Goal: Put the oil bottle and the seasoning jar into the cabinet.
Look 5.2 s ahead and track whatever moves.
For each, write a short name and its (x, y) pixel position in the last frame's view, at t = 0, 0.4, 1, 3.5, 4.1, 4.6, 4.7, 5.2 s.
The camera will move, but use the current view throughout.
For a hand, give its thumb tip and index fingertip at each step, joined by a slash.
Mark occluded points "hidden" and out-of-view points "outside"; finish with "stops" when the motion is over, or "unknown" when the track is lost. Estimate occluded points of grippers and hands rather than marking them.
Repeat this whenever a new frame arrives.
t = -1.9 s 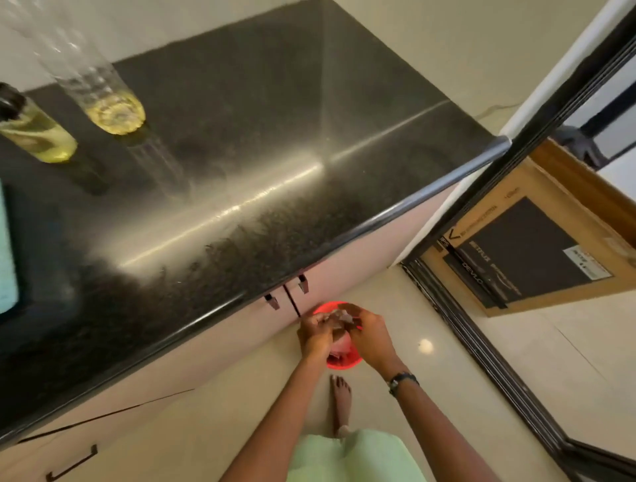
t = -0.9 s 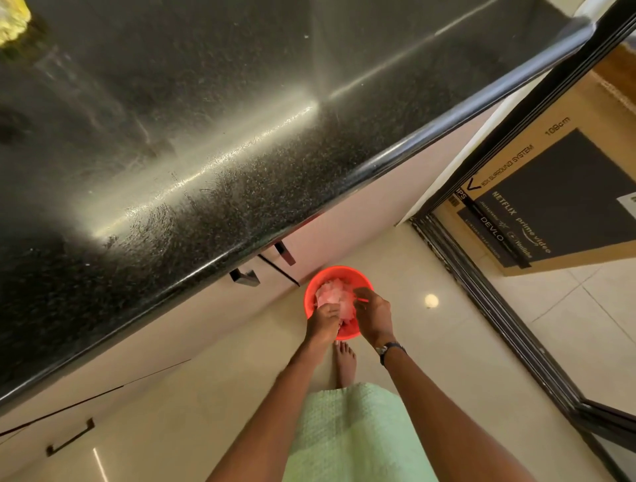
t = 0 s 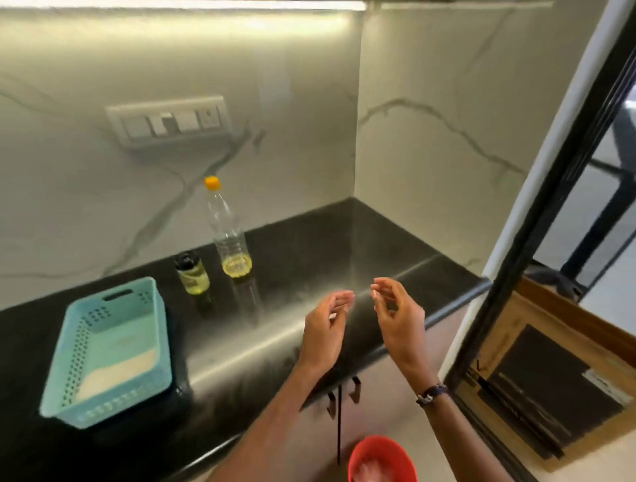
left hand: (349, 307)/(354, 295) (251, 146)/(258, 123) outside unknown
right hand: (374, 298)/(374, 283) (282, 127)/(281, 106) (239, 9)/outside unknown

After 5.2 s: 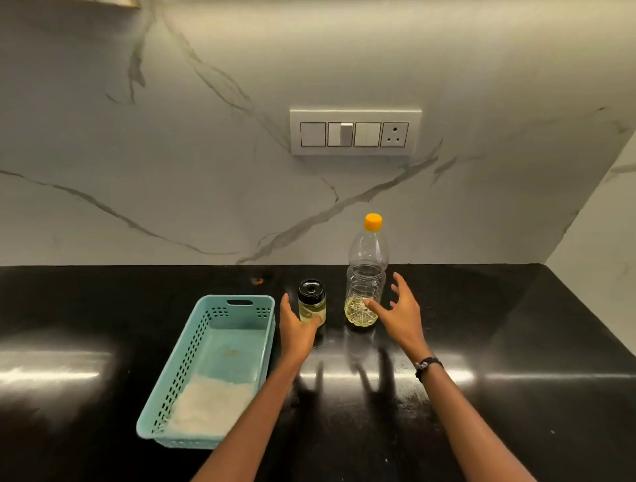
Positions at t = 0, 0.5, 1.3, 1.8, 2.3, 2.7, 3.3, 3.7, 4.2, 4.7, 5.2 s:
clear oil bottle with yellow cap: (367, 272) (368, 272) (373, 244) (412, 69) outside outside outside outside outside stops
small jar with black lid: (312, 303) (312, 302) (305, 272) (287, 137) hidden outside outside outside outside outside outside
left hand: (321, 318)/(287, 295) (337, 308)/(307, 295) (328, 280)/(307, 266) (338, 132)/(311, 123) unknown
right hand: (365, 304)/(394, 276) (339, 301)/(368, 275) (343, 284)/(372, 251) (361, 170)/(399, 106) unknown

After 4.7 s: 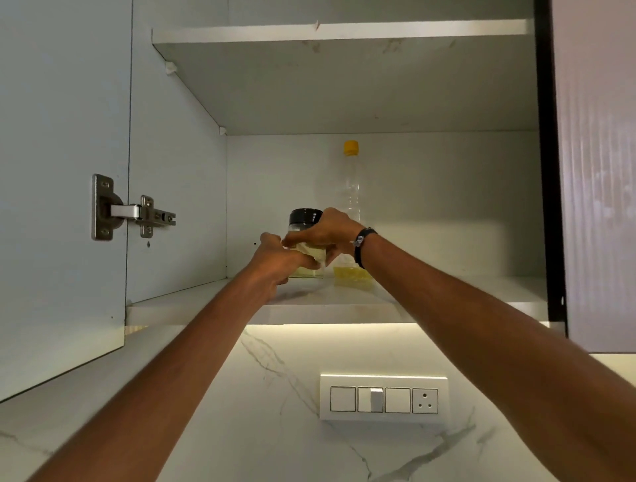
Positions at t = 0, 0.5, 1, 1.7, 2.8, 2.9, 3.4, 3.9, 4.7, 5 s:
ribbed brown cabinet door: (60, 169) (60, 169) (60, 169) (60, 169) (60, 169) (60, 169) (60, 169) outside outside (311, 62)
left hand: (318, 260)/(284, 239) (274, 238)/(254, 226) (276, 235)/(261, 225) (272, 233)/(264, 228) unknown
right hand: (281, 241)/(303, 231) (281, 250)/(312, 237) (302, 246)/(308, 224) (303, 225)/(310, 203) unknown

